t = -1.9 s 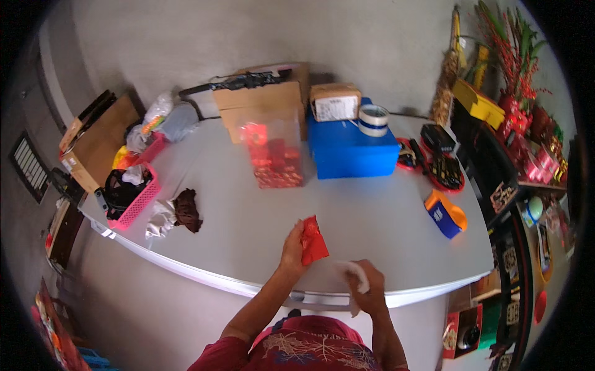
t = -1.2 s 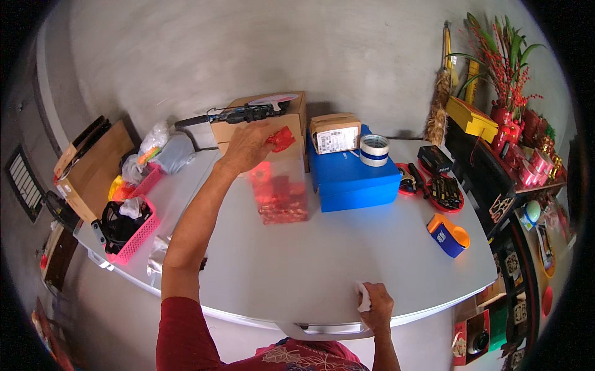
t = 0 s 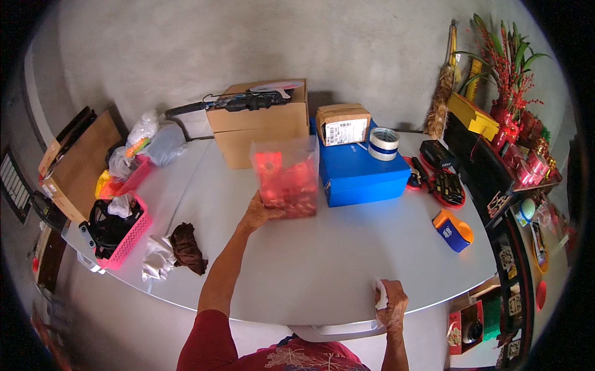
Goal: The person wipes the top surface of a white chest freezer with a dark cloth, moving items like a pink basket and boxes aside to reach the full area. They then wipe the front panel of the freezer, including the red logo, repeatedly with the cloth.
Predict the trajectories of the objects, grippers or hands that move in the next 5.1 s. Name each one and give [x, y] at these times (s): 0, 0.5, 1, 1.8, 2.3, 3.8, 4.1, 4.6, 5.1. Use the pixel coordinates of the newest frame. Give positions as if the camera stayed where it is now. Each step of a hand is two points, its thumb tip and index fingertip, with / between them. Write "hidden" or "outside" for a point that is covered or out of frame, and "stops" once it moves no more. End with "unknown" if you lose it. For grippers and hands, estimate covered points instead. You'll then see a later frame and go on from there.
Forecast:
clear plastic container of red items: [286, 180] [287, 155] [291, 153] stops
crumpled white tissue: [381, 294] [383, 295] [391, 290] [388, 293] [393, 312] [393, 327] [386, 336] [346, 340] [338, 341]
dark brown cloth: [188, 249] [188, 249] [188, 249] [200, 250] [350, 258] [331, 247] [247, 221] [277, 281] [276, 284]
left hand: [284, 212]/[276, 186] [285, 183]/[274, 166] [288, 188]/[267, 171] [211, 256]/[203, 248] [361, 280]/[355, 257] [337, 263]/[331, 237] [263, 236]/[262, 217] [308, 313]/[297, 279] [169, 261]/[155, 247]
right hand: [378, 295]/[381, 283] [382, 295]/[383, 285] [384, 290]/[387, 285] [386, 290]/[387, 280] [380, 312]/[387, 299] [391, 322]/[390, 314] [384, 331]/[383, 323] [345, 333]/[344, 327] [334, 338]/[333, 331]

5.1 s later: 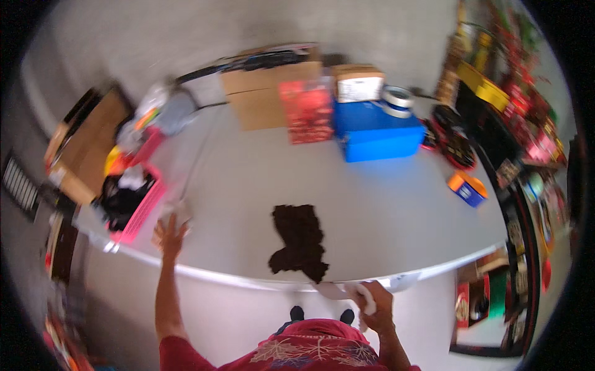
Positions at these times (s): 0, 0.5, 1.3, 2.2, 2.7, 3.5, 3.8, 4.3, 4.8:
crumpled white tissue: [363, 297] [391, 303] [471, 299] [425, 239] [396, 232] stops
dark brown cloth: [298, 241] [298, 241] [298, 241] [298, 236] [291, 233] [293, 168] [255, 229] [269, 149] [216, 198]
crumpled silvery plastic bag: [176, 214] [176, 215] [437, 209] [425, 181] stops
left hand: [186, 228]/[171, 215] [179, 220]/[173, 214] [428, 227]/[437, 211] [326, 256]/[313, 228] [253, 248]/[240, 225] [235, 247]/[220, 228] [234, 251]/[221, 231] [231, 254]/[219, 236] [224, 244]/[205, 224]
right hand: [357, 296]/[356, 288] [367, 301]/[372, 290] [457, 301]/[459, 295] [425, 238]/[428, 223] [291, 267]/[289, 234] [288, 177]/[288, 162] [258, 259]/[244, 242] [266, 156]/[267, 144] [214, 219]/[208, 207]

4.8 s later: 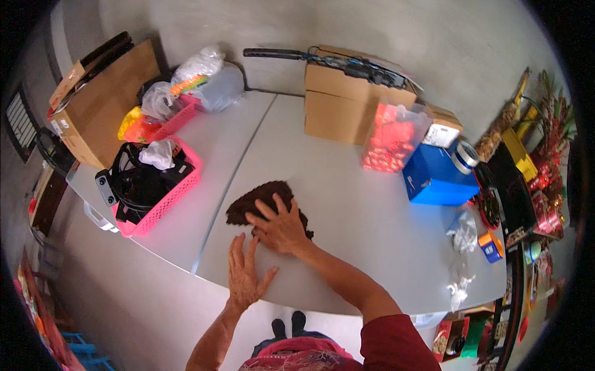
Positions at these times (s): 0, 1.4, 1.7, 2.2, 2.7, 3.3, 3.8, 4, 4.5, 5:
dark brown cloth: [266, 207] [294, 232] [302, 251] [278, 177] [275, 164] [262, 192] [263, 161] [262, 190] [283, 239] [282, 237]
pink basket of black cables and devices: [153, 185] [153, 185] [153, 185] [153, 185] [153, 185] [153, 185] [153, 185] [153, 185] [154, 182] [214, 148]
left hand: [275, 267]/[255, 240] [330, 249]/[327, 230] [323, 277]/[328, 263] [300, 188]/[297, 173] [291, 179]/[293, 165] [231, 243]/[216, 213] [213, 228]/[196, 210] [147, 245]/[142, 249] [133, 224]/[130, 216] [193, 187]/[189, 182]
right hand: [258, 231]/[252, 215] [409, 261]/[418, 249] [421, 271]/[425, 261] [429, 271]/[441, 259] [375, 271]/[376, 258] [252, 209]/[247, 194] [248, 169]/[251, 160] [250, 205]/[250, 194] [272, 261]/[268, 247] [271, 260]/[267, 246]

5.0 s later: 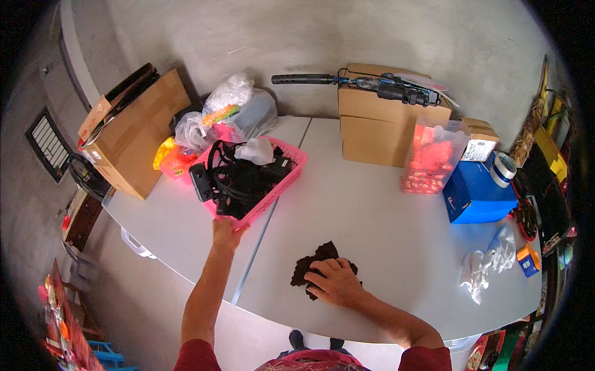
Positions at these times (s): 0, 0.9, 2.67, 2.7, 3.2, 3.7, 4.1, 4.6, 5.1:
dark brown cloth: [323, 268] [311, 234] [376, 288] [385, 289] [323, 278] [240, 238] [268, 205] [194, 256] [242, 174]
pink basket of black cables and devices: [251, 179] [279, 155] stops
left hand: [232, 218]/[227, 212] [233, 221]/[223, 215] [224, 253]/[218, 248] [225, 252]/[219, 248] [226, 258]/[221, 252] [186, 246]/[181, 237] [180, 246]/[173, 235] [178, 247]/[172, 236] [171, 243]/[168, 233]
right hand: [311, 290]/[308, 277] [309, 213]/[311, 208] [366, 304]/[366, 289] [377, 305]/[378, 289] [313, 289]/[309, 276] [233, 250]/[230, 236] [254, 204]/[263, 193] [190, 275]/[181, 260] [233, 176]/[237, 166]

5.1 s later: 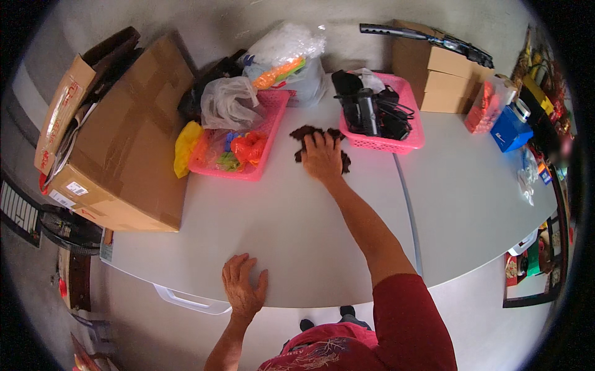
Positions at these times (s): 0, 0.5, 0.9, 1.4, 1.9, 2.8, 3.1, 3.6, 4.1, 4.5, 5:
dark brown cloth: [319, 146] [308, 133] [292, 184] [313, 259] [391, 252] [216, 189] [211, 190] [227, 261] [332, 269] [392, 266] [461, 226]
left hand: [263, 273]/[254, 261] [269, 276]/[256, 264] [269, 270]/[250, 251] [265, 263]/[247, 247] [273, 263]/[257, 251] [227, 269]/[207, 257] [228, 271]/[200, 254] [212, 262]/[192, 248] [215, 258]/[196, 247] [212, 259]/[196, 249] [209, 264]/[194, 253]
right hand: [304, 151]/[310, 137] [291, 141]/[293, 130] [271, 200]/[270, 185] [304, 280]/[297, 266] [376, 272]/[373, 254] [204, 208]/[199, 191] [198, 206]/[197, 193] [222, 286]/[213, 275] [321, 289]/[318, 278] [381, 281]/[384, 272] [458, 230]/[461, 215]

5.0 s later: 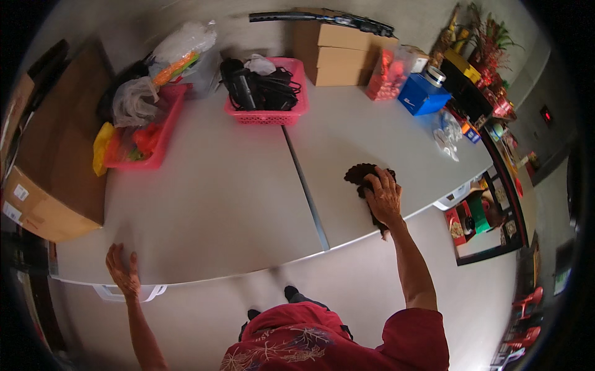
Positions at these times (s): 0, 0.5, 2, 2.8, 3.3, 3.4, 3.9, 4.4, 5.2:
dark brown cloth: [372, 187] [296, 156] [132, 210] [248, 232] [131, 247] [115, 254] [77, 258] [114, 270] [179, 249]
left hand: [133, 254]/[120, 246] [133, 254]/[121, 245] [145, 256]/[122, 243] [125, 261]/[110, 256] [88, 277]/[80, 272] [86, 279]/[80, 272] [78, 285]/[69, 278] [97, 271]/[91, 265] [110, 267]/[95, 260]
right hand: [369, 192]/[369, 176] [285, 159]/[282, 147] [122, 222]/[117, 211] [248, 254]/[240, 230] [132, 271]/[121, 245] [115, 275]/[105, 252] [77, 279]/[71, 270] [125, 291]/[119, 287] [185, 266]/[170, 250]

